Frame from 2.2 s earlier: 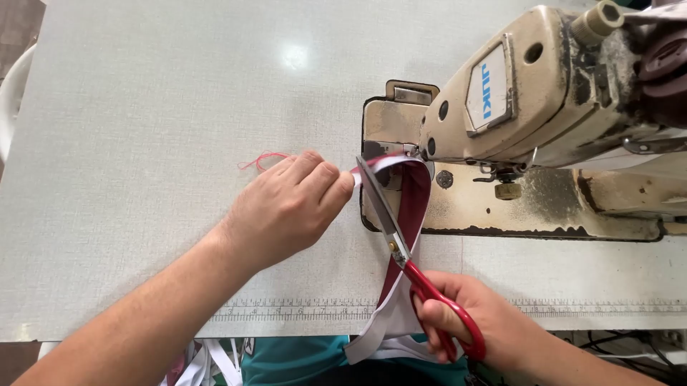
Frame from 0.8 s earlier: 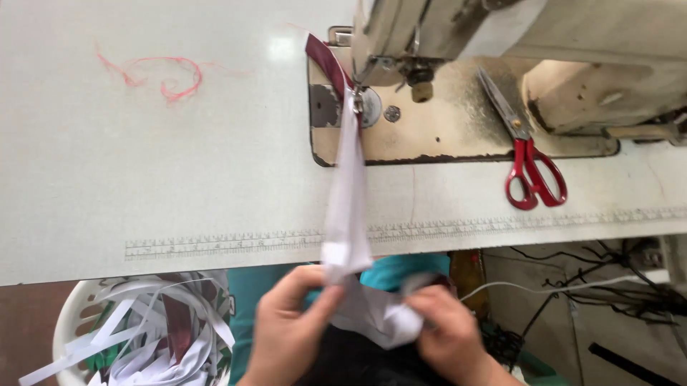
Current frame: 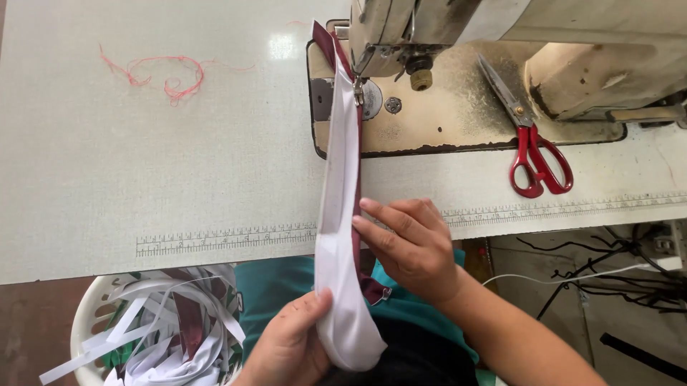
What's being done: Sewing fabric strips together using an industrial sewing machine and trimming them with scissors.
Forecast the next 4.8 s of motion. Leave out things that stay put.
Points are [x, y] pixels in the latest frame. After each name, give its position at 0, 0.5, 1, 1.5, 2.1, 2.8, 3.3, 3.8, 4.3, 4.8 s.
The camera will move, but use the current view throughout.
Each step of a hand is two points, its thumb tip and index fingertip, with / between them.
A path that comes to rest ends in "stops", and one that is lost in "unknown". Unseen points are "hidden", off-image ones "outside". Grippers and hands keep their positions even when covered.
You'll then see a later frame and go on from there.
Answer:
white and maroon fabric strip: [340, 220] [355, 193] [352, 177] [348, 155] [341, 137] [333, 163] [339, 168] [336, 137] [344, 160] [335, 155]
left hand: [328, 292]/[356, 291] [364, 194]/[361, 154] [361, 196]/[362, 150] [355, 198]/[358, 150] [343, 47]/[345, 21] [265, 104]/[265, 100] [230, 122]/[242, 132] outside [266, 86]/[270, 80] [251, 141]/[262, 124]
right hand: [363, 232]/[358, 219] [377, 232]/[372, 229] [378, 228]/[375, 229] [372, 217]/[372, 218] [359, 171]/[360, 172] unknown

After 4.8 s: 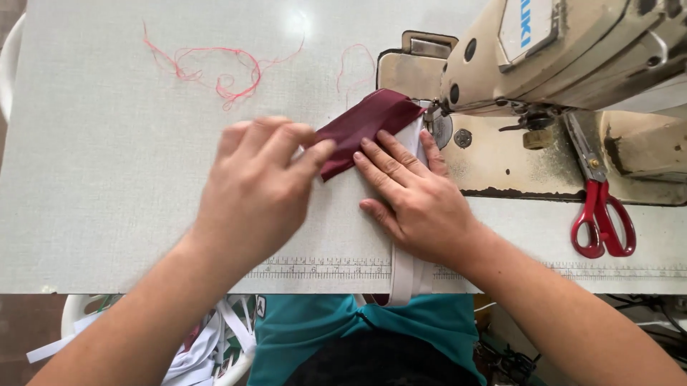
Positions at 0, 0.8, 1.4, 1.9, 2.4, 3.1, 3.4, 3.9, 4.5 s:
white and maroon fabric strip: [408, 198] [410, 207] [400, 234] [410, 249] [412, 238] [417, 217] [418, 202] [420, 176] [420, 179]
right hand: [359, 204]/[355, 155] [362, 214]/[359, 158] [391, 328]/[390, 325] [404, 339]/[426, 362] [414, 335]/[434, 366] [454, 247]/[437, 230] [456, 257]/[436, 237] [454, 217]/[439, 200] [460, 237]/[447, 213]

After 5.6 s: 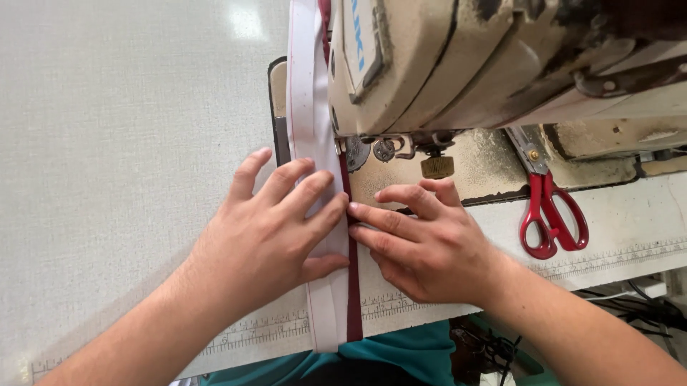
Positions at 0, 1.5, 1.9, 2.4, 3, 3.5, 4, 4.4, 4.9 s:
white and maroon fabric strip: [325, 188] [321, 186] [323, 186] [321, 174] [322, 178] [321, 182] [317, 166] [319, 174] [320, 170]
left hand: [343, 259]/[336, 196] [335, 245]/[340, 174] [339, 270]/[325, 225] [340, 260]/[339, 207] [338, 288]/[327, 232] [330, 304]/[337, 230] [328, 262]/[333, 189] [336, 279]/[323, 227] [330, 281]/[325, 222]
right hand: [373, 248]/[352, 229] [370, 240]/[348, 224] [371, 280]/[355, 256] [373, 272]/[355, 250] [362, 312]/[348, 275] [373, 311]/[357, 280] [363, 264]/[353, 239] [362, 289]/[347, 259] [368, 291]/[354, 260]

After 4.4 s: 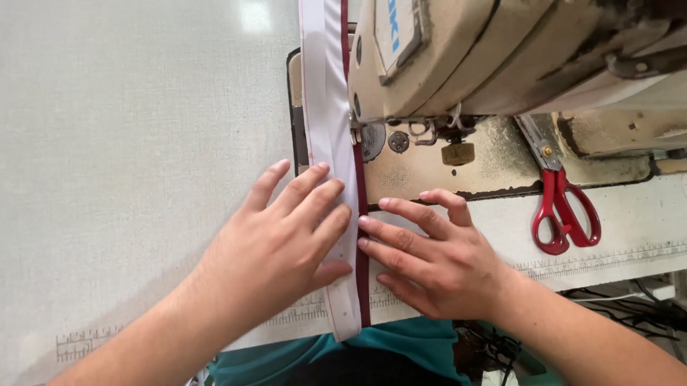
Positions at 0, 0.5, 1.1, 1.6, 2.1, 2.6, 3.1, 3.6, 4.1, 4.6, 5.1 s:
white and maroon fabric strip: [336, 161] [337, 158] [335, 172] [332, 194] [336, 223] [340, 206] [341, 188] [339, 164] [338, 146] [333, 145] [326, 118]
left hand: [349, 266]/[338, 213] [343, 268]/[340, 209] [365, 307]/[344, 314] [342, 360]/[349, 377] [317, 375]/outside [358, 315]/[343, 258] [354, 313]/[362, 244] [356, 295]/[364, 224] [350, 251]/[356, 174] [346, 263]/[358, 201] [339, 226]/[354, 158]
right hand: [376, 274]/[362, 244] [382, 276]/[369, 245] [405, 257]/[392, 235] [400, 329]/[395, 315] [367, 374]/[343, 344] [372, 349]/[363, 333] [378, 338]/[366, 327] [384, 324]/[370, 304] [375, 267]/[362, 249] [382, 274]/[370, 258] [372, 237]/[363, 223]

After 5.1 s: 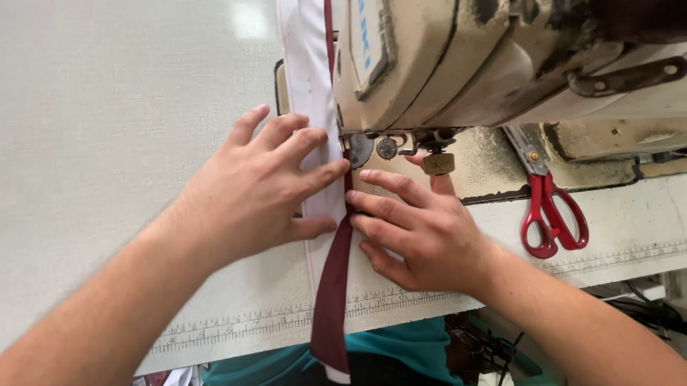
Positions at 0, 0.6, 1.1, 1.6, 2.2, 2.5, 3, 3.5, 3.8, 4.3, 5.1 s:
white and maroon fabric strip: [315, 123] [322, 162] [326, 152] [324, 124] [321, 128] [321, 120] [320, 119] [321, 124] [321, 125] [315, 109] [306, 52]
left hand: [330, 230]/[344, 162] [332, 286]/[308, 243] [325, 301]/[330, 231] [328, 272]/[350, 201] [337, 264]/[336, 210] [335, 261]/[346, 206] [345, 236]/[332, 216] [347, 266]/[333, 215] [344, 268]/[334, 213] [340, 259]/[332, 198] [337, 169]/[342, 94]
right hand: [362, 242]/[353, 228] [370, 351]/[355, 297] [370, 357]/[359, 302] [367, 321]/[358, 271] [366, 309]/[356, 260] [364, 311]/[354, 260] [390, 247]/[379, 225] [390, 270]/[359, 255] [389, 280]/[358, 263] [379, 271]/[353, 253] [378, 175]/[348, 154]

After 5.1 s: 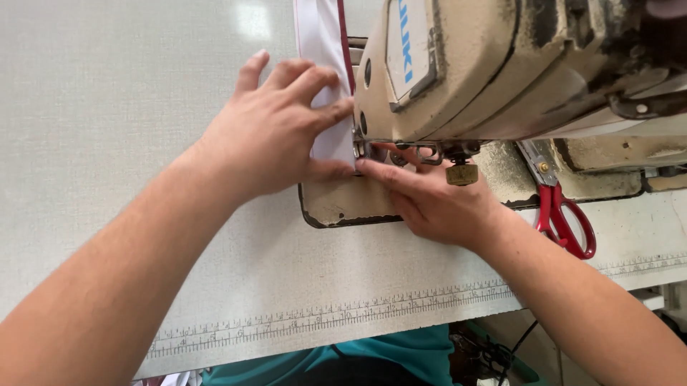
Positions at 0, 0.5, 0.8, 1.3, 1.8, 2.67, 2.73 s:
white and maroon fabric strip: [326, 59] [325, 41] [302, 23] stops
white and maroon fabric strip: hidden hidden hidden [114, 384] [129, 350] outside outside
left hand: [349, 174]/[356, 100] [357, 25]/outside [266, 26]/outside outside [137, 365]/[146, 367] outside outside
right hand: [390, 181]/[362, 160] [560, 225]/[546, 194] [609, 250]/[590, 221] [276, 344]/[263, 334] [236, 339]/[234, 328] outside outside

